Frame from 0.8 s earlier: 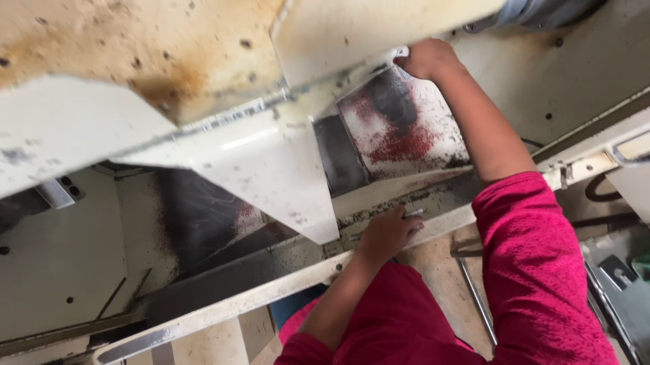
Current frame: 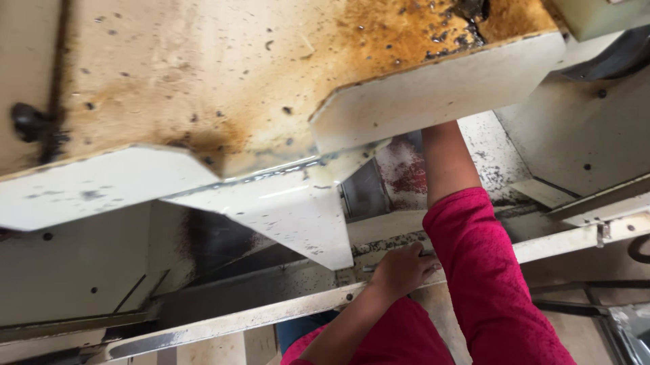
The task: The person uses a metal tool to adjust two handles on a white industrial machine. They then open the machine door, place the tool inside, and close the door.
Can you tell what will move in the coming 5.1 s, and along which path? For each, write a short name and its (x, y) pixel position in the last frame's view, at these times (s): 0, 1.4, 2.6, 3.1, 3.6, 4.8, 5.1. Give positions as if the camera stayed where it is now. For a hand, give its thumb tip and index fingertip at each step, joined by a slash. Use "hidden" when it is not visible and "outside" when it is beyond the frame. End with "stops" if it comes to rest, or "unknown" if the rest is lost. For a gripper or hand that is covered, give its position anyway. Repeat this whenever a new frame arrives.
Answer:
small metal rod: (414, 257) (347, 308) outside outside outside (278, 328) (327, 307)
white sliding machine door with windows and handle: hidden hidden outside outside outside (182, 240) (198, 207)
white sliding machine door with windows and handle: (614, 201) (614, 201) hidden hidden hidden (512, 193) (535, 205)
left hand: (436, 270)/(434, 261) (372, 309)/(365, 315) outside outside outside (327, 328)/(304, 307) (364, 326)/(352, 300)
right hand: (429, 23)/(423, 15) (469, 216)/(468, 200) unknown

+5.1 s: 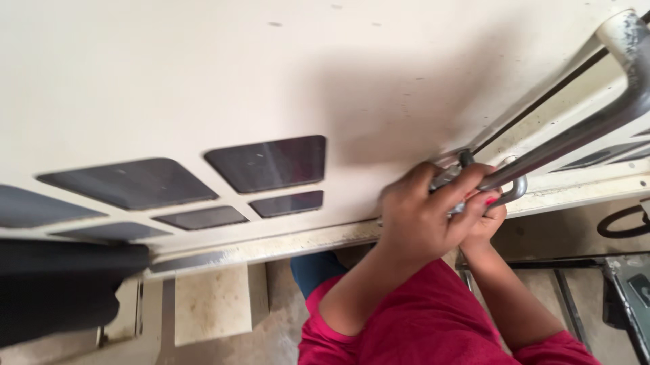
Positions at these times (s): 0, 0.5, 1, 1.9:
small metal rod: (447, 185) (413, 211) (297, 214) (220, 225)
white sliding machine door with windows and handle: (274, 112) (281, 93) (233, 118) hidden
white sliding machine door with windows and handle: (594, 137) (625, 123) (473, 96) (483, 120)
left hand: (486, 197)/(481, 172) (443, 212)/(444, 182) (322, 203)/(307, 198) (240, 211)/(230, 210)
right hand: (470, 194)/(463, 190) (436, 217)/(429, 207) (346, 210)/(355, 214) (317, 237)/(330, 208)

